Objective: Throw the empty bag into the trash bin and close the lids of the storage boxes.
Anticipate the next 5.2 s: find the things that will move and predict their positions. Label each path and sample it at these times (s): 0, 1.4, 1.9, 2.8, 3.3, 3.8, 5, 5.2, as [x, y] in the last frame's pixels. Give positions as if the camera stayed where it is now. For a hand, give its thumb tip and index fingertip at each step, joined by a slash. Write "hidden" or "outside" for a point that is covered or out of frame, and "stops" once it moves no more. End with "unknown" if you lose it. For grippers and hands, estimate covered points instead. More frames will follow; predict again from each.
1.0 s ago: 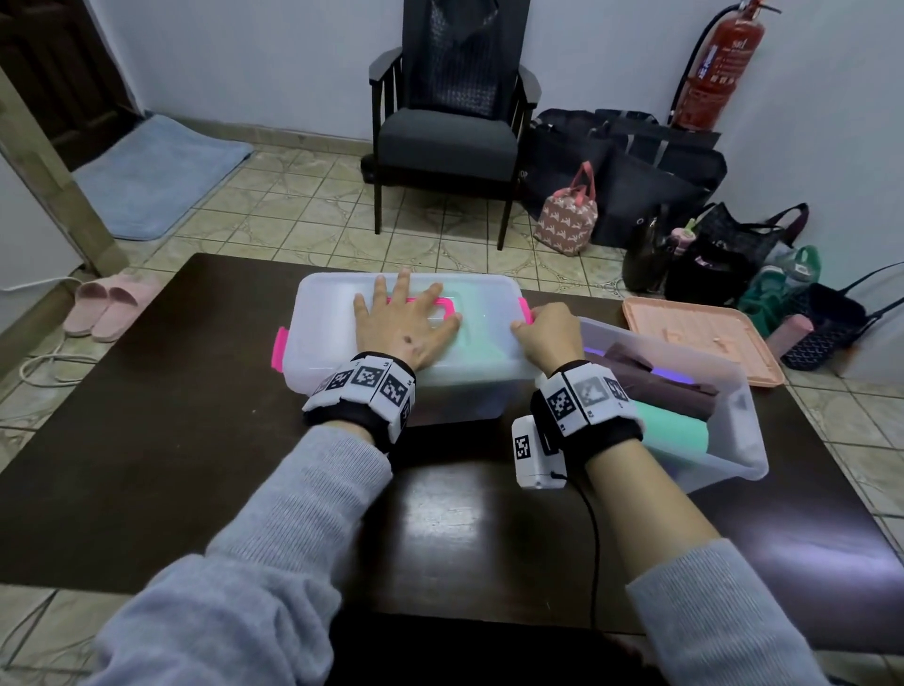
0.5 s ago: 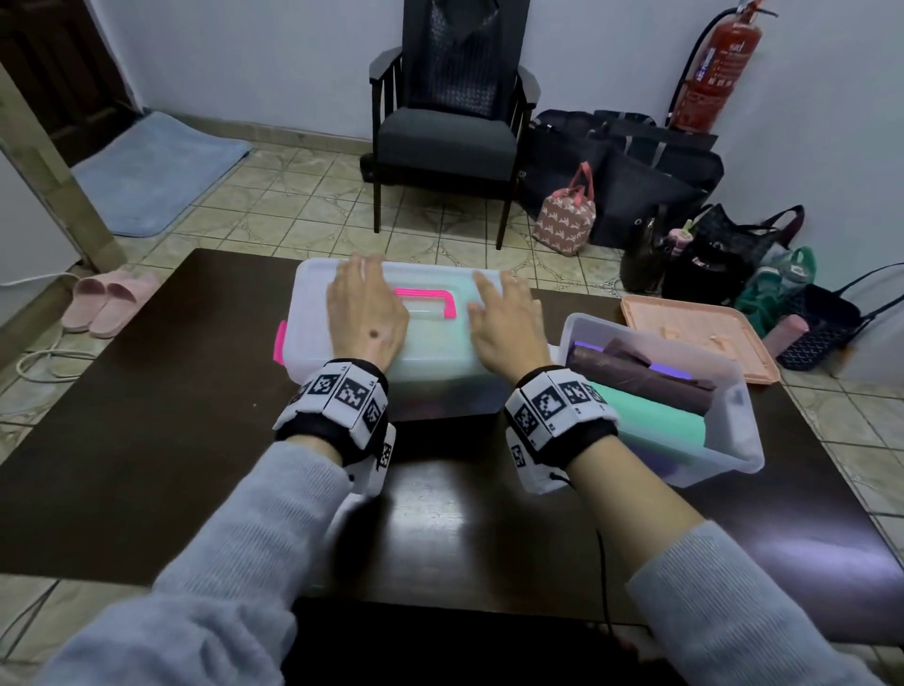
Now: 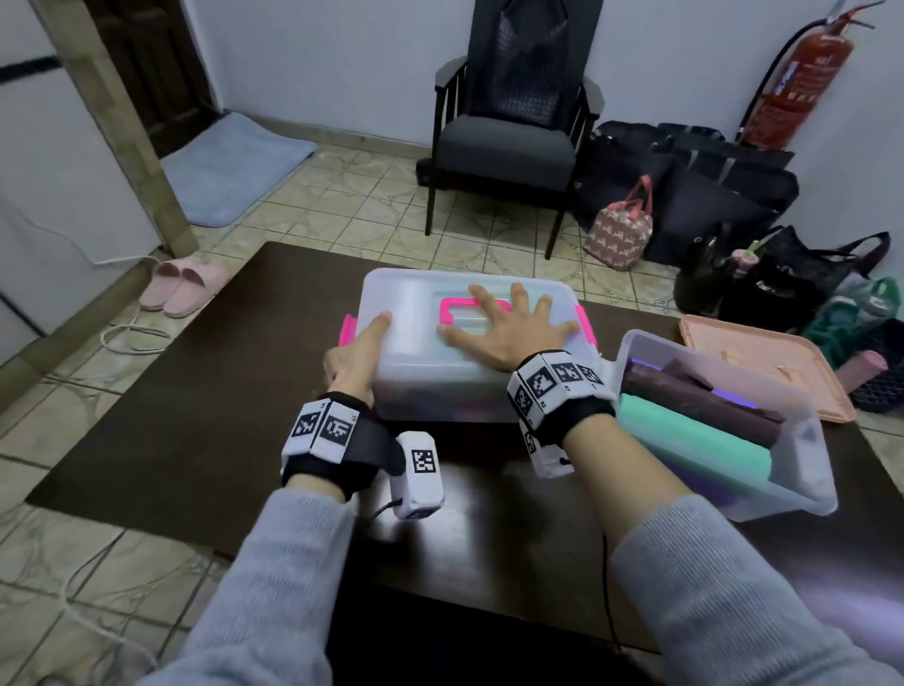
large clear storage box with pink handle and latches: [469, 342] [420, 329] [392, 323] stops
small clear storage box with bag rolls: [718, 424] [718, 424] [718, 424] [718, 424] [718, 424] [718, 424] [699, 442] [697, 444]
peach lid with white handle: [767, 364] [767, 364] [767, 364] [762, 365] [788, 352] [899, 282] [693, 395] [693, 398]
left hand: [394, 308]/[355, 335] [329, 285]/[324, 269] [778, 433]/[762, 379] [793, 435]/[775, 389] [792, 443]/[771, 393] [794, 400]/[733, 357] [626, 378]/[611, 367] [617, 377]/[608, 371]
right hand: [441, 329]/[474, 287] [433, 283]/[457, 274] [817, 310]/[794, 318] [840, 419]/[849, 436] [886, 393]/[890, 388] [901, 309]/outside [787, 402]/[823, 397] [788, 402]/[806, 436]

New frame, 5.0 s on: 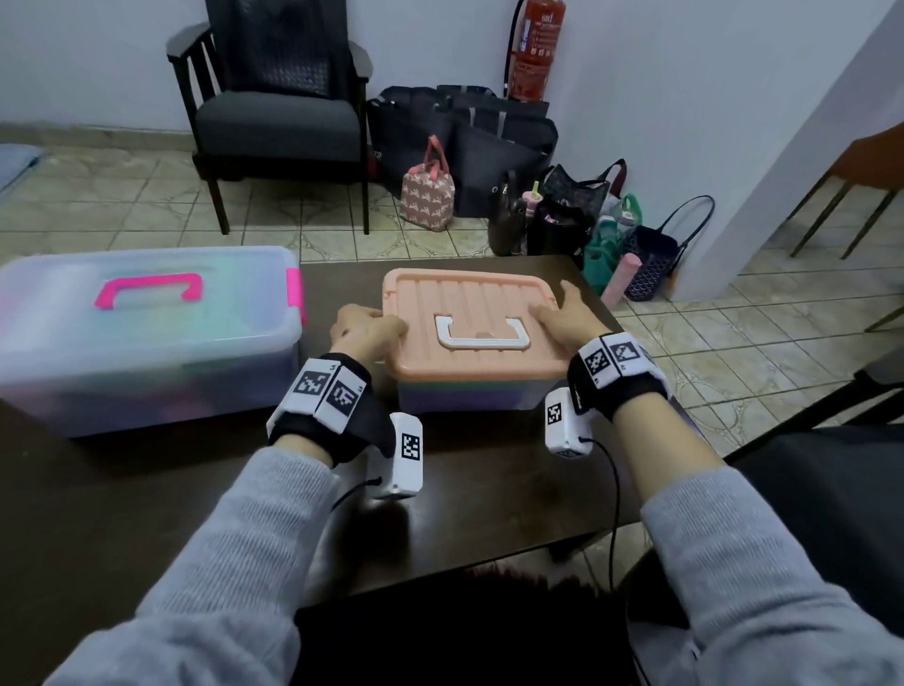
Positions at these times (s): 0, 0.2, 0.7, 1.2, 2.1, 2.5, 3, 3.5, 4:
large clear storage box with pink handle and latches: [153, 335] [153, 335] [153, 335] [153, 335] [153, 335] [153, 335] [174, 325] [215, 289] [222, 272]
small clear storage box with bag rolls: [475, 362] [474, 364] [470, 364] [472, 362] [474, 360] [475, 359] [442, 342] [417, 295] [416, 277]
peach lid with white handle: [473, 322] [474, 325] [470, 326] [480, 323] [481, 324] [480, 324] [447, 312] [425, 269] [423, 252]
left hand: [399, 322]/[389, 317] [392, 325]/[387, 322] [395, 324]/[383, 320] [414, 320]/[379, 338] [390, 326]/[393, 337] [280, 263]/[255, 223] [206, 296]/[155, 269] [234, 255]/[192, 229] [242, 235]/[201, 211]
right hand: [535, 305]/[564, 293] [535, 304]/[561, 330] [539, 303]/[557, 318] [414, 303]/[417, 277] [416, 305]/[418, 276] [440, 299]/[474, 285] [379, 298]/[420, 272] [359, 254]/[397, 236] [358, 237]/[394, 220]

